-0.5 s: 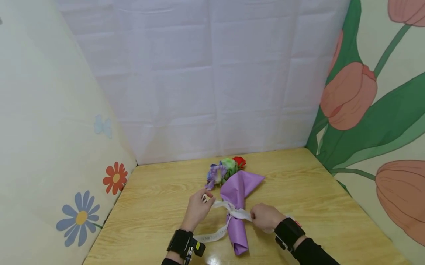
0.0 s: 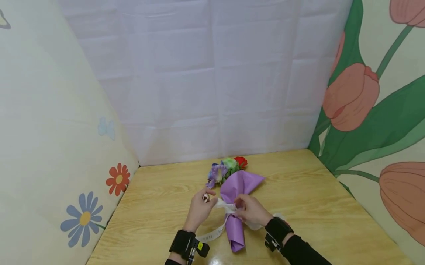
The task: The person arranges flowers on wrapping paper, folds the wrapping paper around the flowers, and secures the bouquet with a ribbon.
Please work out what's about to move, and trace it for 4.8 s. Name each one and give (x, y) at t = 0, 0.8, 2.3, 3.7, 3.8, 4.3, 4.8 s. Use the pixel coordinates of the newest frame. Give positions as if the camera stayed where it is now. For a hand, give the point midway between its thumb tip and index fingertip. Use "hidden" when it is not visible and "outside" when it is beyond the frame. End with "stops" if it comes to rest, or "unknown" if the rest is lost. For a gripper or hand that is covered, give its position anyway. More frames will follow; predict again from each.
white printed ribbon: (232, 210) (233, 210) (238, 209) (239, 214) (239, 214) (240, 216) hidden
left hand: (211, 199) (211, 202) (208, 220) (247, 235) (248, 236) (231, 196) unknown
right hand: (228, 212) (230, 213) (249, 195) (242, 189) (242, 190) (235, 191) unknown

